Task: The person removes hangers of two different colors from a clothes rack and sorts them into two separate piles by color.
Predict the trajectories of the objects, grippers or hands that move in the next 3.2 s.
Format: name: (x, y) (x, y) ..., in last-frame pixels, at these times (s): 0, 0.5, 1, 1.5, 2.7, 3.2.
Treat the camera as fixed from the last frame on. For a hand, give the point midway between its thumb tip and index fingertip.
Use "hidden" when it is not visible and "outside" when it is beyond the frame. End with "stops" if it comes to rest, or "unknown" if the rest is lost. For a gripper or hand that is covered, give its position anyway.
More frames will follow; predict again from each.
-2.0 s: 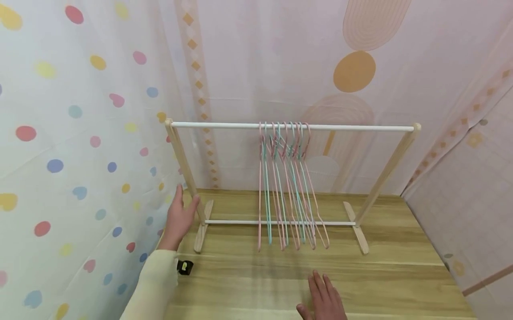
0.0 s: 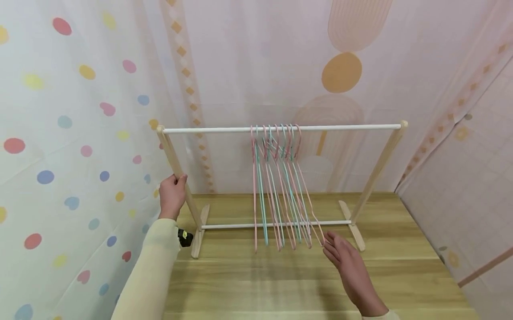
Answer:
pink wire hanger: (305, 188) (304, 189) (303, 189) (308, 187) (341, 180) (363, 197)
right hand: (319, 232) (306, 221) (300, 222) (312, 219) (367, 230) (397, 257)

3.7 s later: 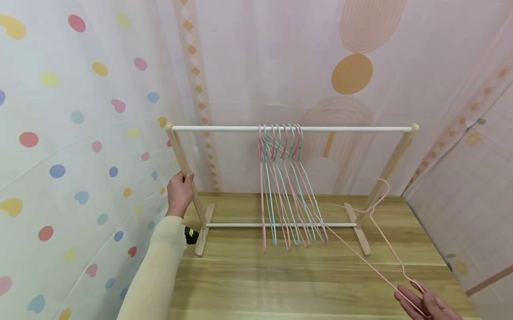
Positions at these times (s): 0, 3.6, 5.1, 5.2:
pink wire hanger: (362, 228) (336, 298) stops
right hand: (403, 284) (390, 281) (342, 229) (337, 226)

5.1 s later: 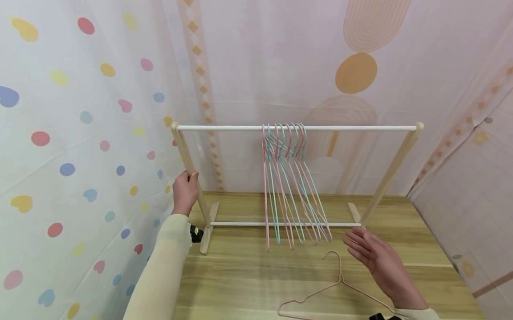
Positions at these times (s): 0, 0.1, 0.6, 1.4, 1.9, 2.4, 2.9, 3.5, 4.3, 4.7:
mint green wire hanger: (313, 187) (313, 187) (313, 187) (312, 187) (315, 187) (320, 184) (325, 179) (341, 181) (355, 181) (346, 199)
right hand: (346, 229) (341, 226) (323, 216) (309, 211) (314, 211) (321, 210) (335, 213) (353, 220) (367, 226) (365, 240)

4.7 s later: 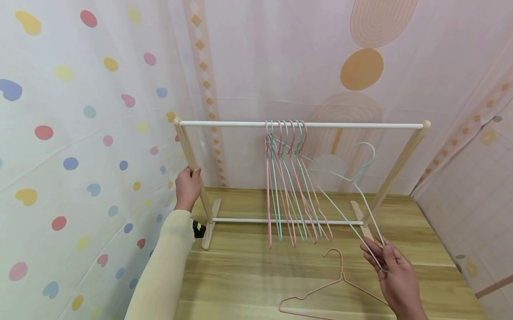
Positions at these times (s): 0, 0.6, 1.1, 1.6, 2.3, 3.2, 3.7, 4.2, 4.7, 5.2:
mint green wire hanger: (350, 197) (325, 215) (299, 233) (273, 251) (240, 264) (220, 288) (218, 298) stops
right hand: (368, 239) (351, 249) (328, 256) (302, 267) (273, 274) (251, 289) (246, 301) (248, 294) (249, 288) (255, 285)

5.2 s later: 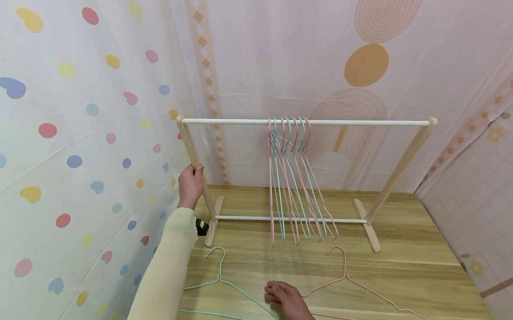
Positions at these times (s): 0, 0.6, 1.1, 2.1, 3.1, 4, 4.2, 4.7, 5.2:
pink wire hanger: (314, 181) (314, 181) (314, 181) (314, 181) (314, 181) (320, 177) (322, 171) (333, 169) (347, 174)
right hand: (258, 282) (272, 271) (296, 257) (324, 233) (314, 206) (324, 205) (328, 206) (341, 212) (357, 224)

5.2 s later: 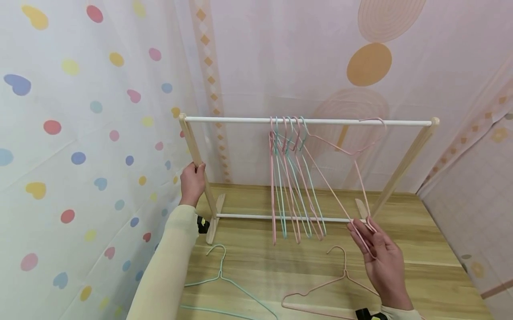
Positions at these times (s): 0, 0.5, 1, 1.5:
pink wire hanger: (348, 173) (350, 193) (346, 217) (335, 237)
right hand: (358, 223) (364, 242) (366, 256) (366, 269)

